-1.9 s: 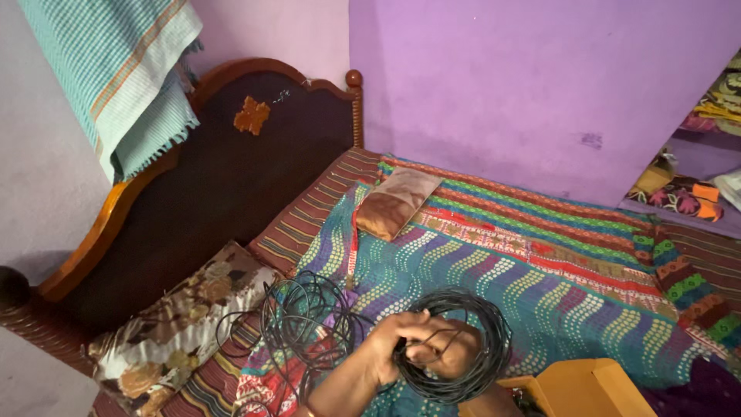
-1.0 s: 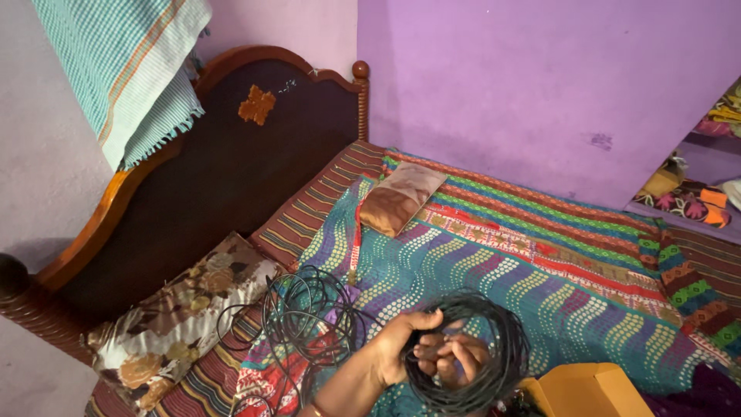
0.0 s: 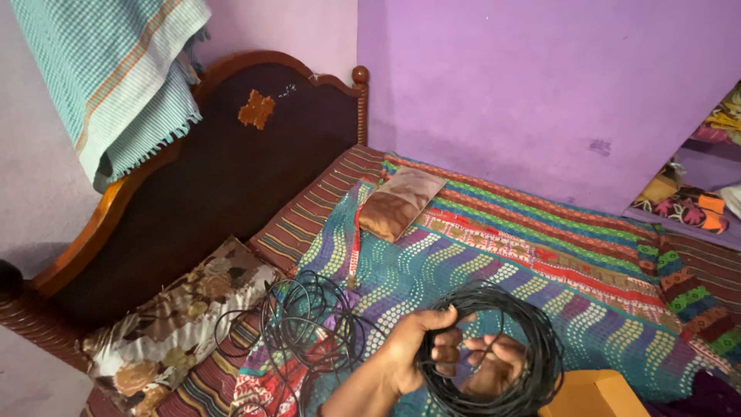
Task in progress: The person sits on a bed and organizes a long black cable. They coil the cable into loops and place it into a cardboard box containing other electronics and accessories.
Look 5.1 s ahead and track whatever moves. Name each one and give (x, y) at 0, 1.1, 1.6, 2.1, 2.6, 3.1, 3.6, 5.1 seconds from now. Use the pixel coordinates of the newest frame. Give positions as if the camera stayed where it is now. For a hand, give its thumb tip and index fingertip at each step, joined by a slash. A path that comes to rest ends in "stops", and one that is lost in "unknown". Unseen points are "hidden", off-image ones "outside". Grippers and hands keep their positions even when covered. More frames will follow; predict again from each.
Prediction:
coiled black cable: (491, 350) (430, 276) (435, 288) (431, 310) (442, 314) (429, 316) (441, 323) (441, 295)
left hand: (450, 306)/(469, 320) (406, 277)/(390, 253) (414, 284)/(399, 255) (408, 292)/(404, 277) (426, 293)/(416, 278) (411, 282)/(403, 269) (430, 300)/(421, 280) (422, 284)/(408, 266)
right hand: (503, 345)/(492, 336) (437, 335)/(441, 322) (435, 331)/(436, 319) (426, 325)/(425, 311) (460, 345)/(452, 330) (439, 328)/(433, 314) (428, 347)/(421, 338) (423, 346)/(431, 352)

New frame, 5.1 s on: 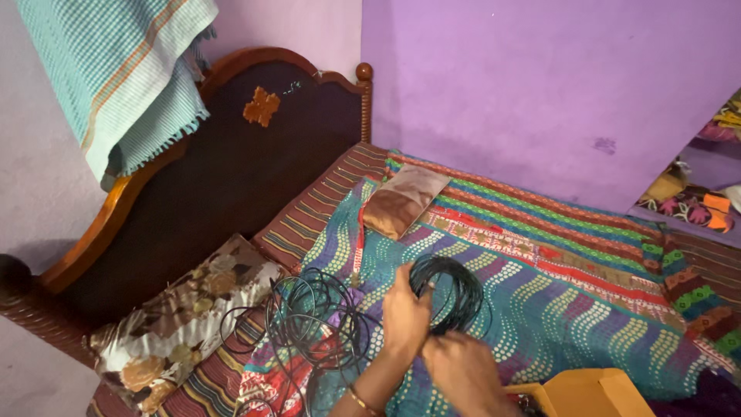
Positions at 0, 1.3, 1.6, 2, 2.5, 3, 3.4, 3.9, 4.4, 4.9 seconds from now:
coiled black cable: (446, 298) (495, 373) outside (523, 411) (523, 399) (529, 396) (525, 394) (530, 390) (540, 400) (540, 400)
left hand: (427, 287)/(413, 268) (487, 361)/(494, 337) (515, 405)/(511, 383) (507, 409)/(493, 400) (506, 395)/(490, 373) (511, 400)/(517, 369) (506, 399)/(508, 376) (508, 393)/(516, 369) outside outside
right hand: (427, 349)/(435, 355) (458, 390)/(463, 386) outside outside outside (500, 416)/(531, 408) outside/(546, 416) (526, 414)/(559, 412) outside outside

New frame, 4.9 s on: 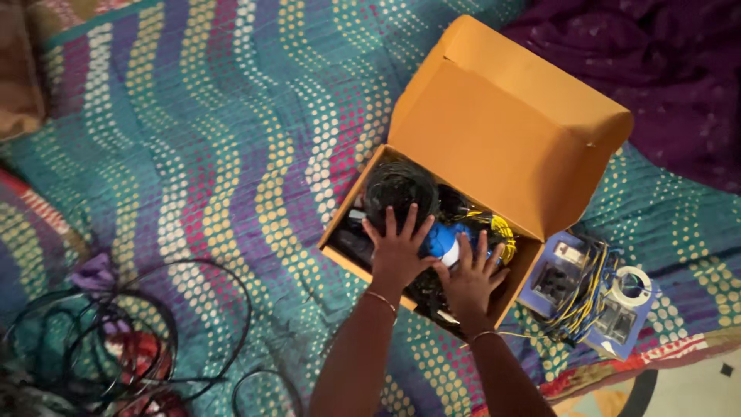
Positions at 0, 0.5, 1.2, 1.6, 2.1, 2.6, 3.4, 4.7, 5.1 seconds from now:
short thin black cable: hidden hidden (281, 330) (287, 324) (262, 381) outside outside outside outside
black remote control: (379, 318) (379, 318) (374, 282) (395, 276) stops
left hand: (436, 262)/(431, 216) (333, 351)/(305, 318) (288, 360)/(279, 338) (295, 323)/(288, 316) (262, 386)/(268, 380) outside outside outside outside
right hand: (436, 263)/(464, 236) (393, 299)/(406, 273) (351, 325)/(369, 293) (288, 329)/(282, 293) (300, 364)/(320, 295) outside outside outside outside

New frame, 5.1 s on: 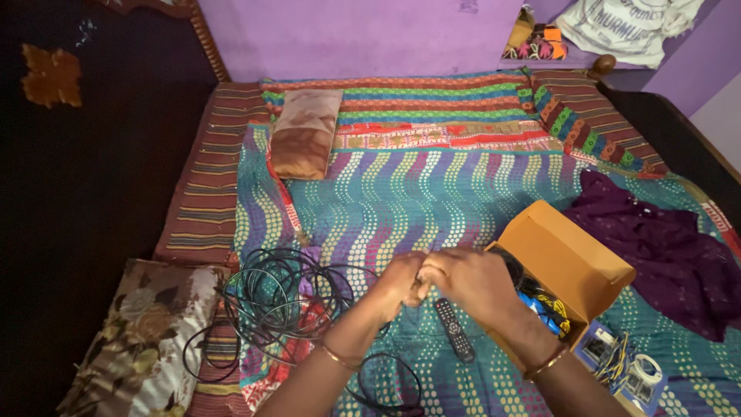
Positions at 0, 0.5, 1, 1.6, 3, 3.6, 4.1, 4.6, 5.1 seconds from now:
short thin black cable: (419, 278) (385, 230) (433, 274) (437, 267) (461, 272) (427, 264) (432, 269) (447, 278) (436, 276)
left hand: (423, 251)/(432, 271) (360, 200)/(376, 208) (428, 249)/(447, 277) (439, 266)/(426, 261) (455, 278)/(448, 277) (424, 250)/(420, 255) (429, 254)/(427, 259) (445, 267)/(444, 270) (442, 279)/(445, 279)
right hand: (427, 270)/(430, 271) (449, 302)/(444, 297) (447, 255)/(449, 254) (446, 256)/(439, 267) (456, 267)/(453, 267) (447, 270)/(442, 268) (451, 281)/(455, 274) (447, 287)/(435, 287) (440, 287)/(435, 278)

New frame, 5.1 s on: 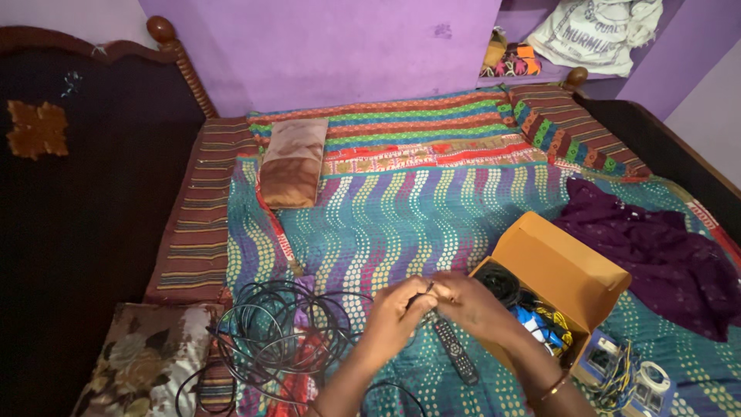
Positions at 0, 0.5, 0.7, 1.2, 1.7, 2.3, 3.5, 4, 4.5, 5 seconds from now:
long tangled thick black cable: (281, 334) (281, 334) (281, 334) (281, 334) (281, 334) (281, 334) (281, 334) (281, 334) (281, 334) (291, 299)
short thin black cable: (426, 295) (421, 304) (407, 294) (411, 289) (445, 292) (514, 335) hidden hidden hidden hidden
left hand: (431, 298)/(434, 298) (429, 293)/(422, 297) (412, 282)/(406, 287) (419, 273)/(409, 287) (449, 290)/(451, 293) (520, 319)/(518, 315) (507, 307)/(500, 281) (507, 299)/(498, 275) (423, 295)/(409, 272) (235, 382)/(213, 387)
right hand: (432, 306)/(426, 297) (425, 321)/(415, 324) (436, 292)/(434, 285) (413, 318)/(420, 305) (462, 293)/(450, 303) (524, 323)/(512, 330) (514, 313)/(533, 301) (501, 309)/(518, 296) (429, 314)/(438, 297) (334, 381)/(345, 379)

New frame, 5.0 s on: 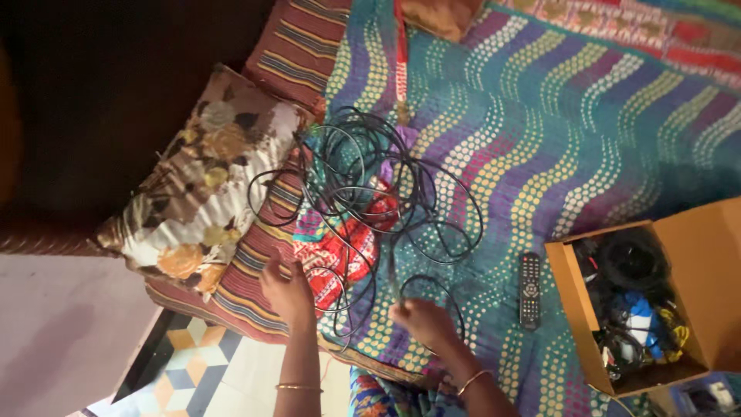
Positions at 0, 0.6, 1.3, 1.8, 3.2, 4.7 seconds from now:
long tangled thick black cable: (370, 197) (401, 201) (348, 224) (360, 168) (339, 154) (397, 190)
left hand: (299, 263)/(279, 257) (318, 275)/(283, 267) (619, 181)/(575, 40) outside outside (350, 239)/(336, 230)
right hand: (390, 308)/(400, 308) (693, 204)/(636, 217) (439, 286)/(475, 240) (427, 261)/(422, 273) (409, 276)/(426, 229) (387, 232)/(381, 231)

